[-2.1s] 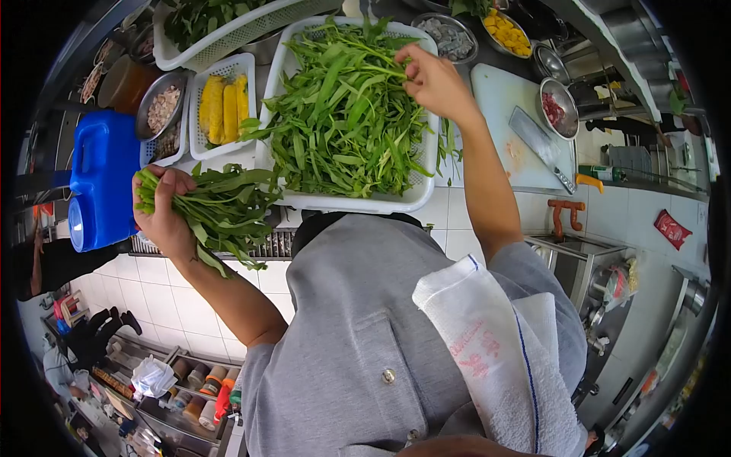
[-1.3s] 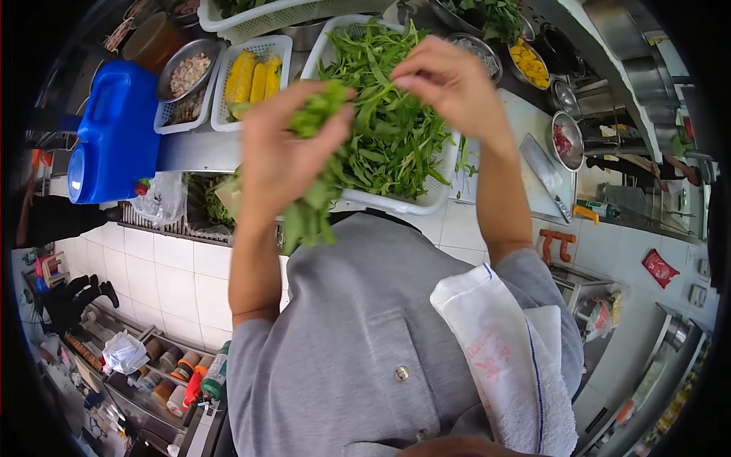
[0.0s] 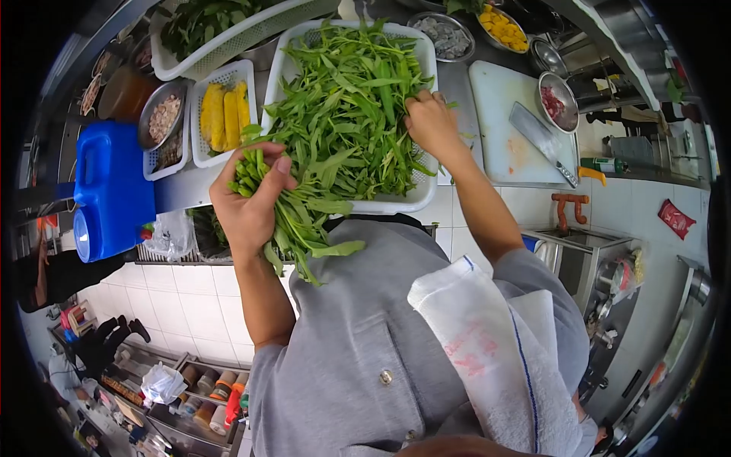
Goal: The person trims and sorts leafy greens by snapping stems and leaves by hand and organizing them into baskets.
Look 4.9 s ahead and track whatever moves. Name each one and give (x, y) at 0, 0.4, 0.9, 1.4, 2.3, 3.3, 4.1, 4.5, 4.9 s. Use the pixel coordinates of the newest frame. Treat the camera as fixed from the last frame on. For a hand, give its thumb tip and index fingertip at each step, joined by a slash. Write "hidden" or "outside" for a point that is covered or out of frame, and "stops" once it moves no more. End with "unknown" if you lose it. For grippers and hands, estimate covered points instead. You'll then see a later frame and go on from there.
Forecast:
thick bunch of water spinach: (288, 208) (341, 207) (321, 182) (302, 169) (262, 168) (303, 200) (289, 205) stops
left hand: (288, 164)/(277, 150) (365, 171)/(380, 127) (324, 132)/(315, 122) (301, 113)/(281, 104) (223, 117)/(213, 107) (281, 155)/(273, 153) (280, 156)/(267, 155) (287, 151)/(278, 148) (276, 160)/(267, 158)
right hand: (415, 118)/(418, 111) (390, 152)/(384, 125) (406, 53)/(396, 44) (439, 18)/(433, 14) (459, 80)/(450, 65) (425, 106)/(422, 99) (439, 71)/(433, 63) (451, 65)/(446, 57) (395, 90)/(386, 77)

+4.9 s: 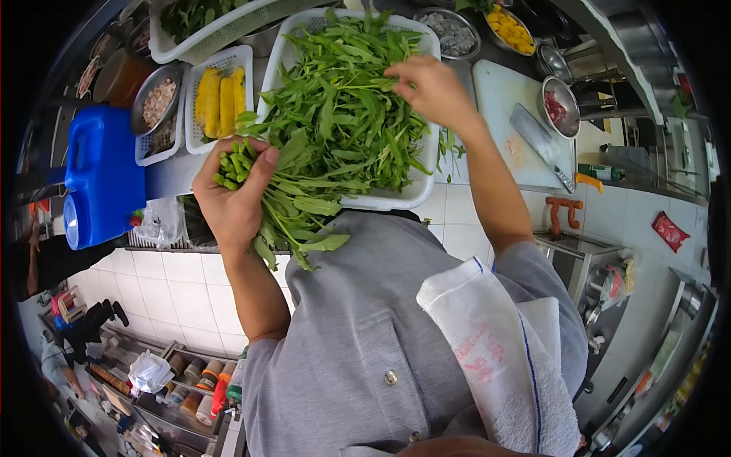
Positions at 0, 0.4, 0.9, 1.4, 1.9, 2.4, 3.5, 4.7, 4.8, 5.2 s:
thick bunch of water spinach: (283, 197) (302, 187) (325, 202) (262, 212) (260, 197) (265, 182) (285, 192) (226, 109) (171, 45) (201, 15)
left hand: (271, 150)/(261, 148) (298, 130)/(288, 124) (323, 164)/(314, 161) (228, 168)/(226, 163) (237, 157)/(226, 151) (294, 102)/(291, 86) (303, 136)/(293, 127) (173, 43)/(181, 54) (145, 1)/outside outside
right hand: (398, 84)/(389, 69) (383, 103)/(384, 93) (346, 161)/(339, 146) (421, 56)/(417, 49) (431, 10)/(434, 2) (393, 68)/(383, 59) (418, 66)/(411, 56) (309, 184)/(302, 130) (336, 180)/(324, 139) (381, 168)/(377, 141)

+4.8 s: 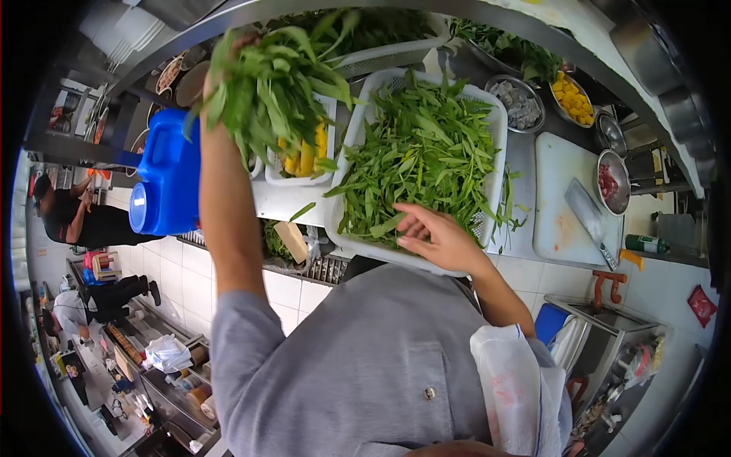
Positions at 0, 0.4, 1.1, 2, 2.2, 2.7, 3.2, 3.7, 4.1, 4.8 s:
thick bunch of water spinach: (265, 86) (289, 51) (290, 47) (282, 55) (282, 55) hidden hidden hidden hidden hidden
small bunch of water spinach: hidden hidden hidden hidden hidden hidden (436, 135) (439, 128) (345, 150) (343, 186)
left hand: (241, 36)/(261, 35) outside (273, 14)/(265, 5) (387, 232)/(392, 188) (385, 228)/(392, 195) (384, 233)/(392, 206) (399, 192)/(399, 169) (443, 123)/(442, 128) (342, 95)/(357, 95) (373, 149)/(378, 138)
right hand: (401, 244)/(396, 205) (441, 238)/(441, 213) (456, 169)/(473, 145) (454, 225)/(461, 186) (468, 210)/(468, 189) (395, 133)/(394, 125) (474, 113)/(468, 102) (455, 126)/(451, 116) (462, 165)/(464, 161) (478, 199)/(475, 174)

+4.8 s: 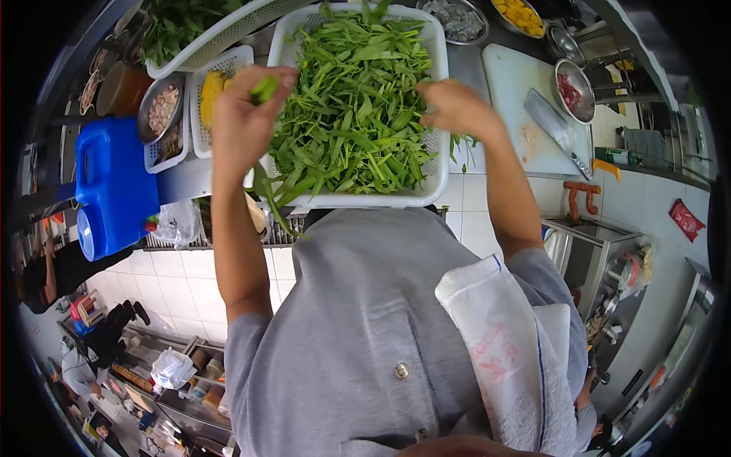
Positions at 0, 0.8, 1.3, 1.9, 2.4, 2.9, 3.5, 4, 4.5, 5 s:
small bunch of water spinach: (263, 131) (303, 182) (319, 214) (220, 252) (251, 140) (262, 121) (317, 91) (247, 107) (169, 199) (273, 92)
left hand: (288, 80)/(292, 69) (335, 166)/(325, 132) (370, 191)/(355, 148) (205, 181)/(209, 168) (257, 83)/(268, 72) (287, 75)/(289, 57) (319, 78)/(332, 56) (265, 63)/(264, 46) (128, 137)/(133, 126) (288, 53)/(285, 33)
right hand: (427, 116)/(418, 90) (384, 175)/(367, 131) (349, 72)/(332, 67) (337, 63)/(340, 54) (303, 59)/(309, 55) (360, 60)/(360, 47) (365, 63)/(359, 49) (374, 20)/(363, 20) (286, 140)/(280, 141) (302, 39)/(299, 37)

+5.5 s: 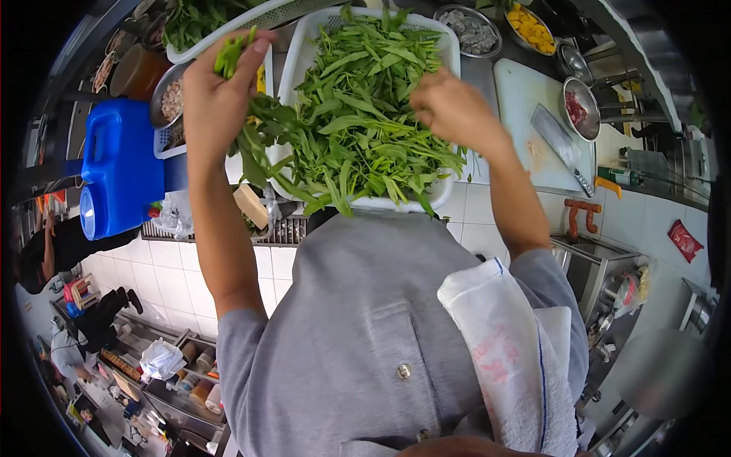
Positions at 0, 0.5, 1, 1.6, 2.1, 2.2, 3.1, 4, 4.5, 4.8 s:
small bunch of water spinach: (260, 120) (350, 99) (244, 152) (358, 148) (237, 134) (227, 130) (215, 177) (244, 187) (323, 152) (304, 97)
left hand: (262, 42)/(270, 38) (361, 68)/(370, 44) (233, 82)/(240, 74) (383, 118)/(383, 99) (195, 63)/(216, 51) (187, 69)/(207, 53) (144, 149)/(170, 136) (255, 126)/(254, 127) (346, 122)/(335, 98) (336, 49)/(323, 30)
right hand: (427, 114)/(419, 106) (390, 54)/(383, 43) (436, 127)/(432, 119) (426, 86)/(422, 89) (389, 148)/(382, 134) (399, 148)/(393, 133) (383, 108)/(376, 87) (318, 74)/(311, 69) outside (352, 11)/(347, 5)

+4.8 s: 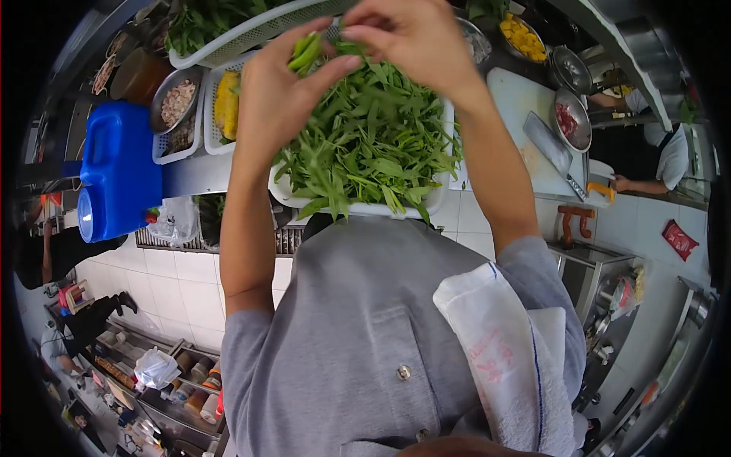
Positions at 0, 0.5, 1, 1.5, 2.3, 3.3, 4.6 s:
small bunch of water spinach: (306, 103) (266, 134) (299, 122) (252, 183) (246, 203) (293, 158) (306, 155)
left hand: (338, 57)/(326, 39) (255, 43)/(258, 37) (311, 50)/(311, 46) (266, 117)/(263, 114) (255, 140)/(253, 134) (309, 80)/(316, 76) (326, 91)/(327, 85)
right hand: (354, 21)/(350, 15) (406, 72)/(400, 64) (357, 24)/(350, 22) (402, 169)/(389, 139) (402, 123)/(398, 104) (427, 83)/(423, 84) (366, 64)/(359, 66)

